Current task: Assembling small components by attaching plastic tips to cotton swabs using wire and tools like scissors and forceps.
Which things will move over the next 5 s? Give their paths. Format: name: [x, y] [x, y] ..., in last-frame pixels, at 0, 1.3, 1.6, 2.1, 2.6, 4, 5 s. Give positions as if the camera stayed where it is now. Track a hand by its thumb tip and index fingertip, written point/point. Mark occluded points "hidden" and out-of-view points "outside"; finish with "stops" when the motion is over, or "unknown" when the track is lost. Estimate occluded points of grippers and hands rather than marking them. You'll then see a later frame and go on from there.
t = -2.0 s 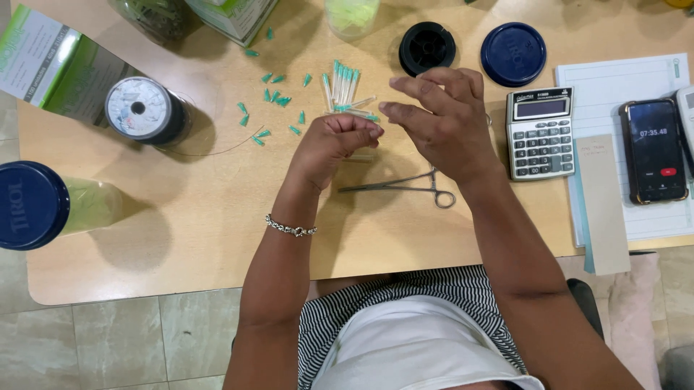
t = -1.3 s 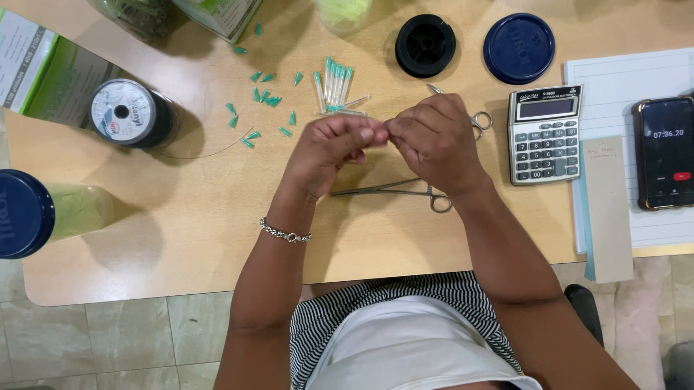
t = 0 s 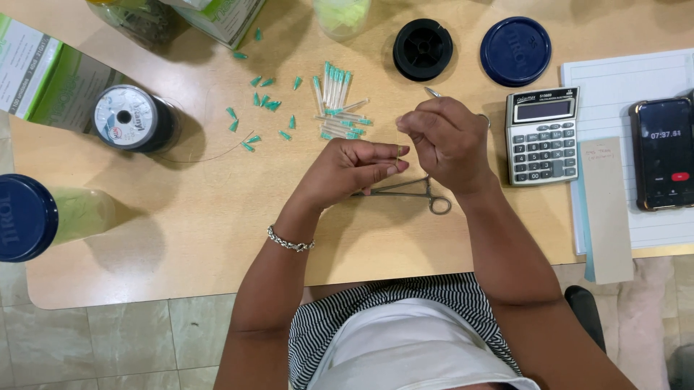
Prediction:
small coil of yellow-green line: [398, 163] [378, 123] [374, 115] [379, 118] [383, 124] [384, 136] [373, 140]
left hand: [392, 167]/[398, 144] [377, 137]/[379, 113] [373, 133]/[375, 109] [378, 134]/[383, 111] [378, 141]/[386, 127] [378, 138]/[378, 133] [374, 146]/[371, 143]
right hand: [398, 122]/[398, 127] [391, 124]/[392, 134] [393, 124]/[393, 134] [392, 133]/[391, 142] [407, 121]/[404, 125] [390, 129]/[391, 131] [376, 146]/[374, 140]

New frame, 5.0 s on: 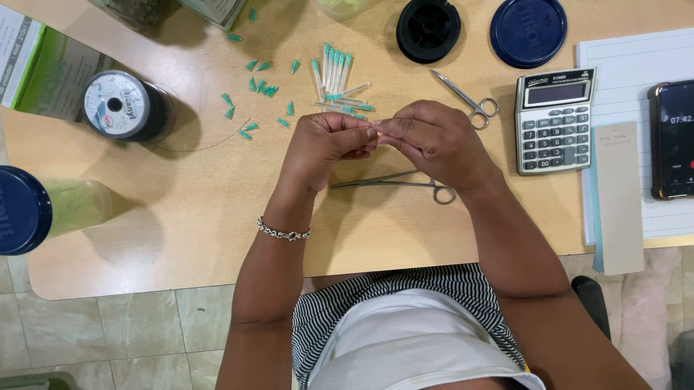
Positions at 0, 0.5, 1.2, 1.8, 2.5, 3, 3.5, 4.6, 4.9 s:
clear plastic needle cap: hidden [362, 156] [372, 131] [376, 132] [372, 129] [375, 128] [379, 134] [382, 126] [379, 122]
small coil of yellow-green line: [375, 128] [394, 125] [389, 125] [384, 128] [376, 127] [383, 126] [381, 135] [383, 126] [380, 122]
left hand: [376, 134]/[373, 130] [359, 160]/[356, 150] [373, 133]/[376, 126] [377, 132]/[383, 126] [372, 134]/[371, 115] [369, 126]/[381, 121] [375, 139]/[375, 141] [378, 124]/[386, 124] [367, 127]/[372, 122]
right hand: [378, 134]/[376, 127] [396, 116]/[400, 120] [393, 115]/[396, 121] [389, 117]/[394, 120] [375, 134]/[374, 132] [388, 126]/[384, 115] [382, 138]/[379, 129] [383, 129]/[388, 130] [387, 121]/[392, 119]

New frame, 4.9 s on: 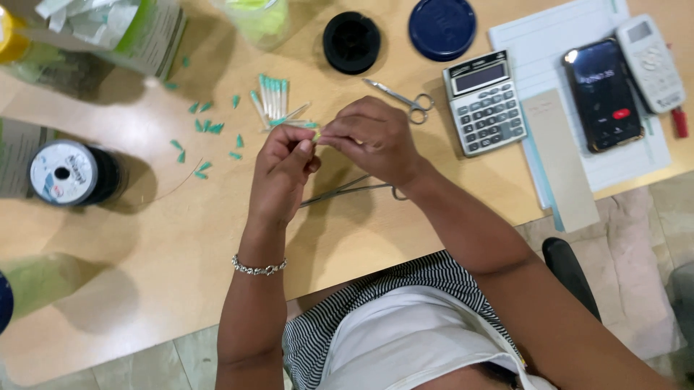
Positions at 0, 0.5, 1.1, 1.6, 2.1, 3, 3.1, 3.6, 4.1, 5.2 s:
black spool of green line: [351, 42] [351, 42] [351, 42] [351, 42] [351, 42] [351, 42] [350, 39] [332, 125] [339, 155] [369, 177]
needle with teal hub: hidden hidden hidden hidden [349, 177] [345, 161] stops
clear plastic needle cap: hidden hidden hidden hidden [335, 184] [291, 175] [283, 180] stops
clear plastic needle cap: [316, 138] [308, 92] hidden hidden hidden hidden hidden hidden hidden hidden
small coil of yellow-green line: [317, 138] [310, 92] hidden hidden hidden hidden hidden hidden hidden hidden
left hand: [309, 145]/[312, 139] [285, 130]/[278, 118] [228, 118]/[224, 111] [282, 125]/[254, 99] [334, 185]/[344, 173] [288, 184]/[281, 169] [289, 184]/[281, 170] [307, 173]/[291, 147] [309, 184]/[310, 175] [320, 192]/[324, 183]
right hand: [320, 136]/[323, 133] [325, 84]/[323, 78] [299, 87]/[296, 81] [299, 103]/[303, 101] [355, 171]/[354, 170] [344, 96]/[356, 60] [336, 73]/[354, 4] [336, 166]/[328, 90] [339, 197]/[340, 129] [379, 186]/[388, 165]

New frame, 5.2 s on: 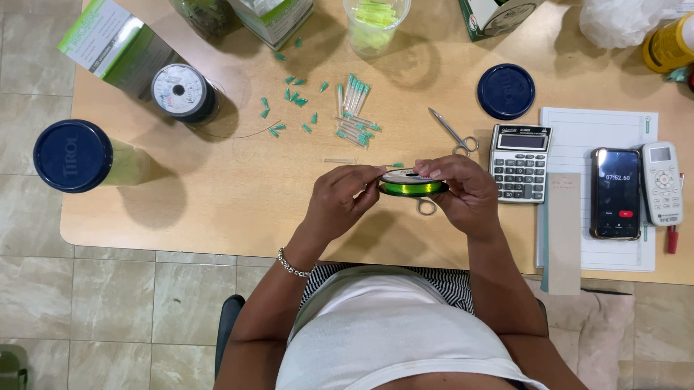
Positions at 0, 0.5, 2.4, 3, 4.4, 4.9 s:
black spool of green line: [413, 182] [430, 164] [513, 121] [416, 148] [426, 70] [426, 70]
small steel scissors: [454, 133] [454, 133] [454, 133] [454, 133] [445, 138] [432, 129]
left hand: [376, 177]/[384, 171] [339, 155]/[343, 156] [46, 190]/[61, 189] [404, 174]/[394, 148] [401, 110]/[398, 112] [400, 108]/[399, 111]
right hand: [421, 190]/[435, 177] [441, 172]/[463, 160] [497, 131]/[500, 121] [404, 162]/[420, 146] [453, 158]/[462, 151] [426, 133]/[425, 148]

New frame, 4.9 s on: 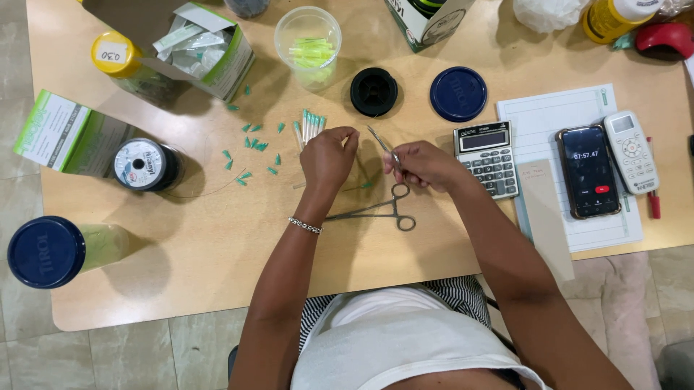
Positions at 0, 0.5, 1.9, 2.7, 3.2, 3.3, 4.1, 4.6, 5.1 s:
small steel scissors: [388, 151] [409, 149] [407, 159] stops
needle with teal hub: [361, 185] [361, 185] [329, 176] [324, 194] [324, 193] [324, 193] [323, 192] [325, 193] [315, 191]
length of thin green line: hidden [365, 144] [388, 199] [359, 219] [358, 218] [358, 218] [358, 214] [357, 209] [358, 219]
left hand: [356, 134]/[355, 136] [360, 150]/[360, 149] [330, 179]/[324, 165] [330, 194]/[320, 183] [331, 193]/[321, 185] [331, 193]/[321, 185] [331, 193]/[320, 186] [333, 193]/[321, 186] [323, 190]/[312, 183]
right hand: [385, 155]/[388, 169] [416, 164]/[416, 154] [399, 197]/[401, 190] [376, 215]/[373, 221] [378, 212]/[372, 220] [378, 212]/[373, 219] [377, 210]/[371, 217] [370, 210]/[367, 216] [367, 220]/[374, 218]

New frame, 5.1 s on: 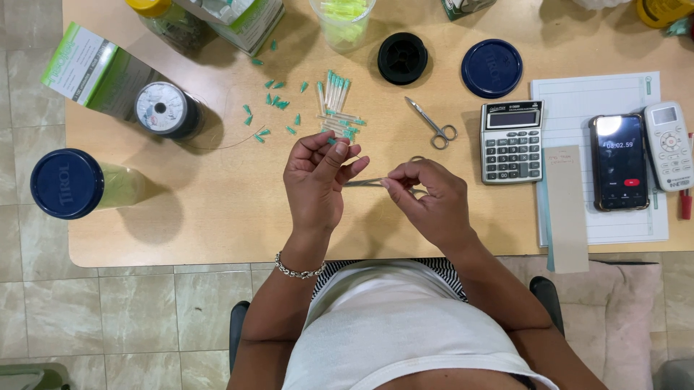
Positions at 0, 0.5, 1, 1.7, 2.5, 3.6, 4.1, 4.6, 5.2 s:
needle with teal hub: [335, 145] [342, 147] [343, 148] [379, 174] [370, 170] stops
length of thin green line: [376, 178] [372, 173] [375, 179] [400, 156] [380, 204] [374, 145] [380, 134] [370, 153] [367, 157]
left hand: [344, 144]/[333, 137] [350, 148]/[338, 137] [350, 149]/[332, 131] [383, 178]/[375, 162] [371, 174]/[370, 159] stops
right hand: [386, 179]/[393, 177] [382, 175]/[387, 173] [386, 179]/[397, 170] [442, 117]/[443, 120] [498, 70]/[502, 72] [379, 127]/[381, 124] [388, 117]/[388, 115] [371, 142]/[371, 134] [365, 152]/[365, 150]

